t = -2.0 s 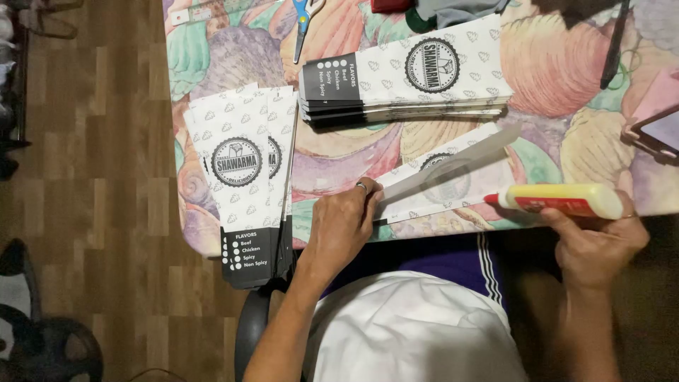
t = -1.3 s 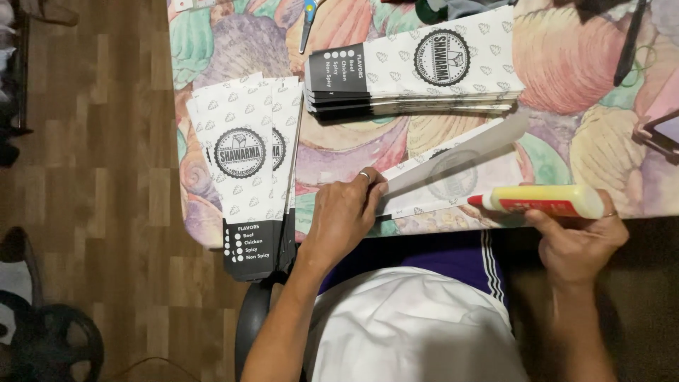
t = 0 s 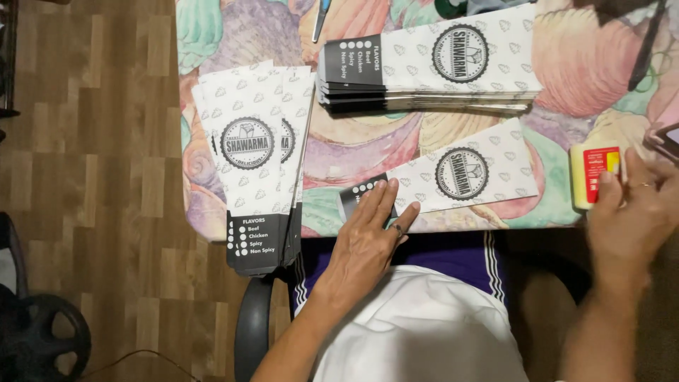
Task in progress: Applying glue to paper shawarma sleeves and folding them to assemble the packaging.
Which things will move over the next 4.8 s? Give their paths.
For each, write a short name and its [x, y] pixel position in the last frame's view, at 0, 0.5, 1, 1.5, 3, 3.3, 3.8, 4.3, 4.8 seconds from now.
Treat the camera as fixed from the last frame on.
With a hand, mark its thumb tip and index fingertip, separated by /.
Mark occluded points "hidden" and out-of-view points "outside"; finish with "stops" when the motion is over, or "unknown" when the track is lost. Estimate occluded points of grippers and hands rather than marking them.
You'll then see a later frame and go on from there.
white glue bottle with red tip: [596, 178] [597, 181] [597, 181] [597, 181] [597, 181] [597, 181] [597, 181] [590, 188] [614, 199]
printed paper shawarma sleeve: [446, 178] [442, 181] [444, 179] [442, 180] [443, 185] [429, 209] [250, 151] stops
printed paper shawarma sleeve: [440, 56] [440, 56] [440, 56] [440, 56] [440, 56] [437, 57] [441, 173] [439, 174] [446, 175]
left hand: [390, 230]/[416, 202] [338, 255]/[372, 215] [421, 237]/[419, 196] [372, 221]/[379, 209] [406, 222]/[422, 193] [378, 239]/[374, 209] [258, 182]/[242, 168] [403, 208]/[399, 189] [390, 182]/[382, 187]
right hand: [608, 174]/[632, 150] [483, 231]/[517, 185] [466, 226]/[491, 171] [434, 202]/[427, 153] [486, 119]/[493, 95] [462, 97]/[453, 68] [465, 201]/[464, 185] [581, 180]/[613, 159] [606, 201]/[658, 194]

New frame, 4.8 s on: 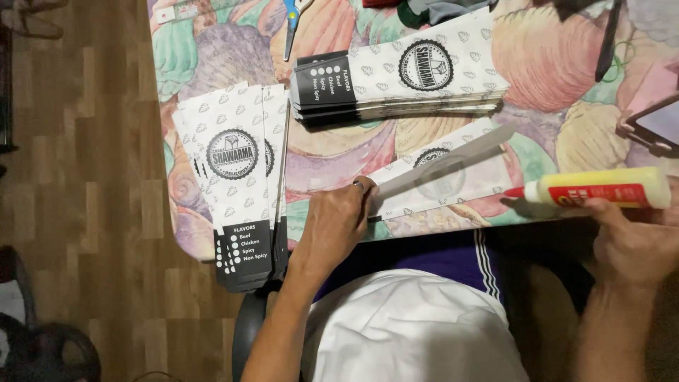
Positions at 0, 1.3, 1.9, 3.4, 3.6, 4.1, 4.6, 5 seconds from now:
white glue bottle with red tip: [596, 190] [404, 216] [580, 159] [575, 168] stops
left hand: [372, 191]/[365, 196] [360, 174]/[360, 178] [397, 218]/[372, 205] [356, 233]/[371, 219] [358, 233]/[370, 219] [386, 221]/[385, 209] stops
right hand: [591, 192]/[641, 181] [399, 228]/[418, 203] [595, 143]/[591, 132] [441, 193]/[441, 181] [412, 203]/[402, 161] [437, 215]/[428, 172] [480, 202]/[477, 195] [479, 203]/[478, 196]

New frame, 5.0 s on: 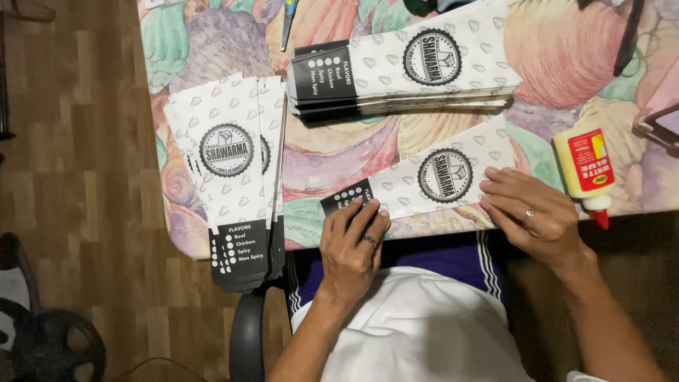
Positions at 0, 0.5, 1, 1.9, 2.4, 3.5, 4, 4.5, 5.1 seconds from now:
white glue bottle with red tip: [585, 169] [585, 169] [585, 169] [585, 169] [585, 169] [585, 169] [586, 168] [622, 186] [600, 190]
printed paper shawarma sleeve: [428, 180] [428, 180] [429, 180] [428, 181] [427, 184] [226, 180] stops
printed paper shawarma sleeve: [414, 60] [414, 60] [414, 60] [414, 60] [414, 60] [430, 147] [425, 181] [428, 180] [431, 179]
left hand: [382, 225]/[386, 213] [389, 227]/[386, 216] [432, 188]/[418, 156] [338, 224]/[324, 191] [329, 230]/[315, 193] [219, 217]/[184, 210] [384, 218]/[380, 196] [372, 202]/[371, 191] [364, 189]/[360, 186]
right hand: [484, 205]/[483, 198] [444, 200]/[437, 150] [466, 205]/[477, 134] [456, 188]/[485, 124] [474, 237]/[512, 182] [469, 168]/[461, 148] [570, 175]/[627, 134] [625, 194]/[661, 172] [591, 190]/[640, 184]

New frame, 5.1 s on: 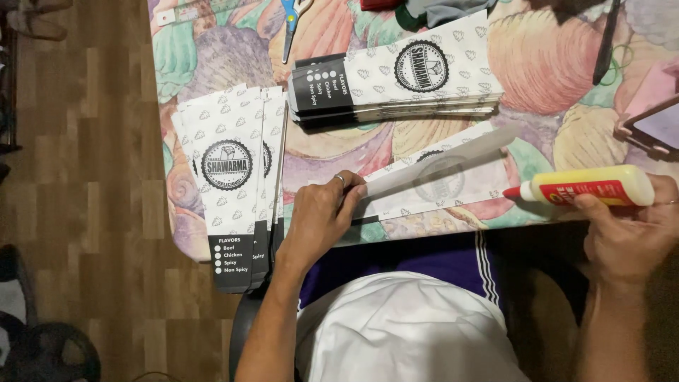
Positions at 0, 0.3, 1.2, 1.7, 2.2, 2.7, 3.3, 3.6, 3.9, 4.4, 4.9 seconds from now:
white glue bottle with red tip: [586, 188] [537, 194] [418, 210] [565, 168] stops
printed paper shawarma sleeve: [424, 178] [424, 179] [418, 172] [421, 180] [422, 179] [421, 180] [423, 179] [424, 181] [424, 181] [421, 183] [422, 210]
left hand: [361, 188]/[358, 186] [360, 185]/[358, 188] [358, 182]/[359, 181] [374, 219]/[381, 207] [374, 223]/[381, 212] [365, 223]/[376, 211] [371, 232]/[383, 211] [354, 239]/[354, 223] [444, 195]/[433, 156] [395, 220]/[335, 177] [399, 233]/[398, 229]
right hand: [578, 189]/[623, 181] [534, 196]/[570, 189] [426, 220]/[450, 199] [571, 159]/[594, 134] [463, 200]/[461, 195] [469, 205]/[463, 196] [416, 198]/[406, 170] [444, 208]/[458, 138] [444, 207]/[456, 136] [442, 212]/[464, 135] [437, 106]/[433, 77]

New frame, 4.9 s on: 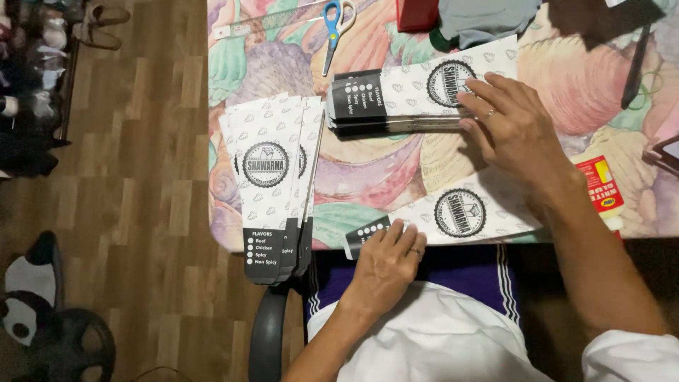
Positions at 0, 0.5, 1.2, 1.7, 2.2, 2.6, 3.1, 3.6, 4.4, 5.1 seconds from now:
white glue bottle with red tip: [601, 189] [601, 189] [601, 198] [608, 220] [605, 220] [525, 214] [426, 207] [533, 188] [596, 181] [596, 181]
printed paper shawarma sleeve: [443, 219] [255, 178] [263, 174] stops
printed paper shawarma sleeve: [434, 86] [450, 171] [447, 187] [449, 186] [451, 188] [452, 181] [452, 175] [447, 182] stops
left hand: [420, 240]/[420, 235] [237, 215]/[215, 199] [400, 214]/[398, 198] [389, 187]/[378, 191] [388, 182]/[377, 185] [383, 175]/[375, 183] [384, 167]/[380, 174] [391, 189]/[383, 190] [394, 212]/[399, 206] [387, 229]/[392, 208]
right hand: [463, 122]/[461, 95] [480, 208]/[473, 188] [603, 200]/[617, 185] [600, 220]/[644, 212] [595, 220]/[636, 220] [518, 219]/[546, 216] [419, 219]/[437, 200] [545, 198]/[553, 195] [466, 222]/[458, 199] [440, 214]/[433, 169]

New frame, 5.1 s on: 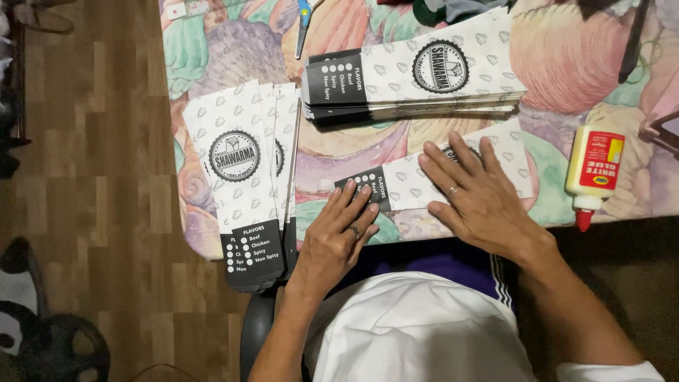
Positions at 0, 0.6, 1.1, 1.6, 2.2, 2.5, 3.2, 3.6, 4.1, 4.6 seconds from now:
white glue bottle with red tip: [596, 168] [596, 168] [596, 168] [596, 168] [594, 161] [594, 173] [571, 195] [612, 195] [482, 201] [390, 208]
printed paper shawarma sleeve: [440, 175] [441, 176] [438, 176] [369, 221] [239, 182] stops
printed paper shawarma sleeve: [422, 70] [422, 70] [422, 70] [422, 77] [436, 179] [438, 176] [442, 176] [443, 175] [442, 167] [440, 159]
left hand: [376, 227]/[379, 205] [446, 202]/[413, 152] [432, 248]/[413, 173] [326, 250]/[303, 211] [347, 198]/[343, 185] [392, 205]/[395, 191] [381, 179]/[372, 180] [379, 176]/[371, 179] [377, 164]/[371, 175] [373, 161]/[373, 166]
right hand: [431, 206]/[421, 158] [464, 192]/[476, 132] [473, 147]/[492, 126] [443, 109]/[439, 97] [563, 160]/[572, 152] [569, 177]/[592, 158] [559, 196]/[601, 184] [597, 194]/[650, 190] [475, 206]/[509, 193] [373, 221]/[396, 197]

